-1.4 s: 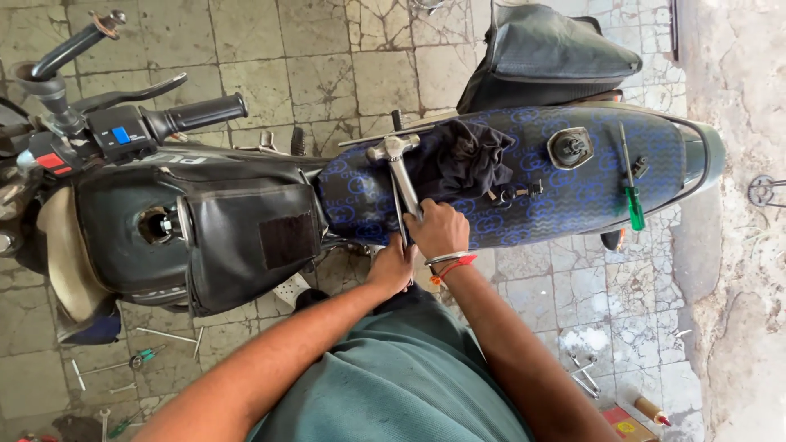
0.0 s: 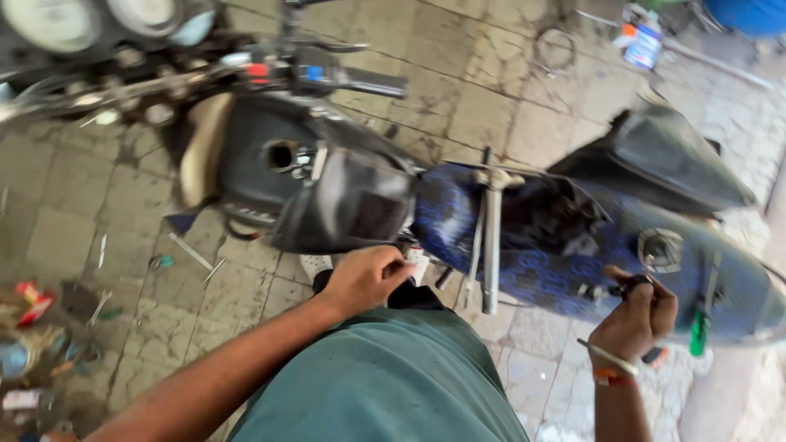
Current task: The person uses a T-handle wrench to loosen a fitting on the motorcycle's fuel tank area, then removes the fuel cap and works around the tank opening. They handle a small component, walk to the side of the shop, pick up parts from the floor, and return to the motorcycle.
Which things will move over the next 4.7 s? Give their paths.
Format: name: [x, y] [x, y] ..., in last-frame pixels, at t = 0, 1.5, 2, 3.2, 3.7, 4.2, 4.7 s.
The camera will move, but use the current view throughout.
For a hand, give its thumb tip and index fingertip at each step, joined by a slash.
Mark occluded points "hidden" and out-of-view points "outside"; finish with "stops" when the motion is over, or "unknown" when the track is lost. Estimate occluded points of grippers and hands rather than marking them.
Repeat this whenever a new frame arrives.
key with black keychain: [624, 289] [291, 167] [290, 170] [278, 167] [267, 159] [259, 151] [267, 155]
hinged chrome fuel cap: [316, 162] [273, 156] [276, 157] [271, 153] [260, 158] [256, 161] [263, 157]
left hand: [415, 271]/[401, 266] [264, 176]/[261, 178] [268, 174]/[264, 180] [265, 170]/[262, 178] [251, 164]/[254, 174] [240, 148]/[223, 174] [246, 150]/[233, 159]
right hand: [639, 279]/[633, 277] [280, 176]/[282, 168] [281, 174]/[280, 168] [269, 177]/[270, 168] [253, 154]/[261, 149] [254, 153]/[260, 148] [257, 141]/[267, 148]

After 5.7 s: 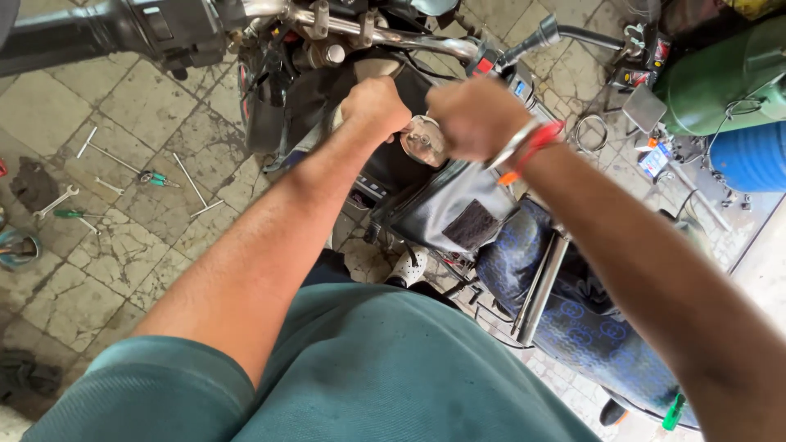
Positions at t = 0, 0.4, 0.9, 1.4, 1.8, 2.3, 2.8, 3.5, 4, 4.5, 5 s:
key with black keychain: [507, 179] [557, 203] [539, 250] [502, 187] [481, 172] [486, 187] [518, 197] [525, 217] [522, 219] [517, 225] [512, 227]
hinged chrome fuel cap: [422, 140] [431, 144] [431, 143] [426, 136] [428, 135] [431, 140] [470, 163] stops
left hand: [402, 125]/[392, 121] [418, 124]/[410, 119] [419, 130]/[401, 118] [414, 119]/[393, 102] [413, 120]/[394, 112] [419, 130]/[400, 134] [464, 187]/[457, 177] [460, 215]/[450, 210] [425, 165]/[410, 168] [414, 134]/[401, 128] [420, 139]/[410, 128]
right hand: [449, 121]/[446, 112] [541, 186]/[541, 182] [539, 246]/[541, 239] [502, 182]/[503, 175] [481, 172]/[481, 166] [486, 183]/[488, 177] [519, 195]/[519, 188] [529, 215]/[529, 211] [524, 217]/[525, 212] [523, 226]/[522, 221] [518, 228]/[518, 221]

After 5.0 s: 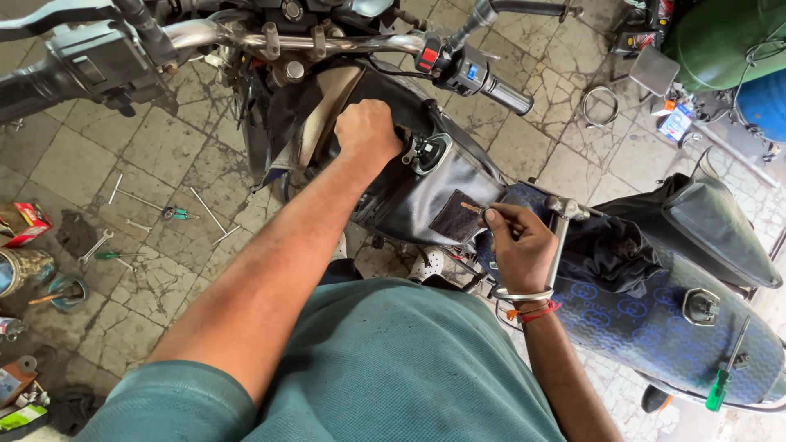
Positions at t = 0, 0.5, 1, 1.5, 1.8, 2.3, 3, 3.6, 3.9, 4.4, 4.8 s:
key with black keychain: [485, 212] [487, 212] [481, 208] [480, 203] [441, 151] [394, 129] [385, 110] [386, 109] [386, 109] [388, 118] [455, 165]
hinged chrome fuel cap: [430, 153] [430, 153] [433, 160] [402, 135] [391, 136] [385, 133] [386, 126] [390, 124] [391, 122] [393, 131] [402, 138]
left hand: [388, 138]/[378, 129] [390, 138]/[375, 126] [448, 188]/[417, 145] [400, 149]/[386, 142] [373, 129]/[353, 130] [368, 124]/[351, 122] [369, 116]/[353, 110] [361, 102]/[354, 96] [364, 99]/[355, 95] [376, 119]/[367, 115] [385, 124]/[375, 122]
right hand: [491, 213]/[491, 207] [491, 213]/[491, 208] [487, 209]/[487, 204] [485, 199]/[485, 195] [431, 153]/[436, 138] [396, 132]/[398, 124] [390, 104]/[381, 74] [380, 100]/[390, 82] [379, 100]/[386, 84] [387, 104]/[394, 96] [454, 155]/[451, 150]

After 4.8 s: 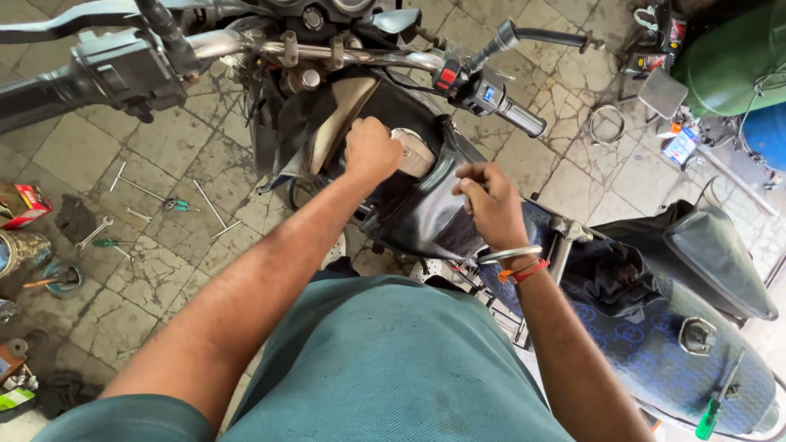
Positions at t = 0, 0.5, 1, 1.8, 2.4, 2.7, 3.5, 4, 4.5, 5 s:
key with black keychain: [464, 187] [415, 151] [423, 148] [518, 232] [570, 244] [577, 230] [334, 26] [318, 16] [317, 22] [319, 24]
black tank cover flap with blue stripes: [285, 139] [285, 139] [285, 139] [283, 135] [431, 205] [434, 186] [395, 179] stops
left hand: [395, 138]/[385, 135] [381, 140]/[389, 136] [377, 136]/[384, 128] [268, 147]/[271, 149] [416, 254]/[430, 226] [424, 251]/[449, 227] [299, 263]/[309, 242] [167, 226]/[153, 214] outside [40, 101]/[13, 84]
right hand: [465, 178]/[462, 171] [418, 157]/[416, 147] [430, 149]/[428, 137] [521, 222]/[517, 215] [575, 230]/[574, 222] [577, 212]/[577, 202] [334, 28]/[332, 8] [320, 19]/[321, 2] [314, 11]/[336, 26] [313, 15]/[335, 37]

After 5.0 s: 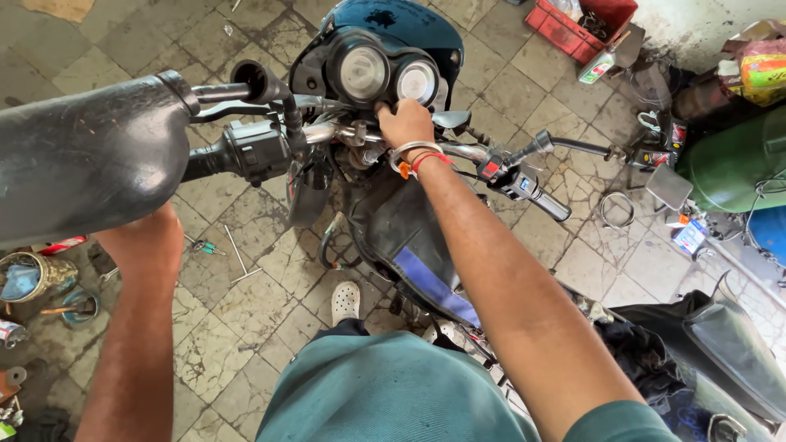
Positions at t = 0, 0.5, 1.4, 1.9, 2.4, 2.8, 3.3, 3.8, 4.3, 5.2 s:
left hand: [153, 170]/[135, 156] [161, 172]/[132, 158] [251, 181]/[165, 109] [258, 172]/[193, 138] [258, 183]/[183, 142] [256, 184]/[182, 148] [256, 185]/[180, 153] [258, 182]/[178, 148] [258, 185]/[176, 150] [262, 190]/[187, 154]
right hand: [377, 104]/[392, 121] [388, 122]/[390, 118] [399, 136]/[407, 141] [469, 194]/[472, 195] [519, 190]/[547, 178] [507, 192]/[527, 173] [499, 195]/[525, 173] [507, 191]/[522, 176] [502, 196]/[520, 174] [408, 169]/[417, 160]

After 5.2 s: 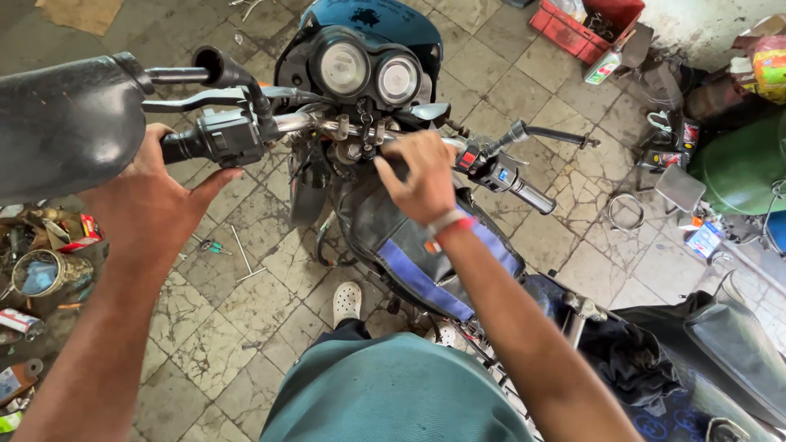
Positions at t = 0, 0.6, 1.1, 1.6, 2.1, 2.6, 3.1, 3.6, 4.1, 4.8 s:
key with black keychain: [366, 118] [363, 108] [365, 109] [426, 288] [487, 363] [412, 389] [374, 420] [362, 377] [440, 422] outside
left hand: [235, 180]/[162, 143] [241, 188]/[152, 122] [247, 183]/[164, 135] [425, 314]/[422, 282] [455, 356]/[463, 342] [384, 361]/[396, 358] [364, 395]/[367, 397] [388, 355]/[371, 367] [465, 397]/[439, 403] outside/[590, 434]
right hand: [382, 161]/[391, 152] [362, 110]/[371, 105] [364, 103]/[377, 108] [451, 272]/[440, 272] [539, 372]/[523, 365] [452, 436]/[443, 421] outside outside outside outside

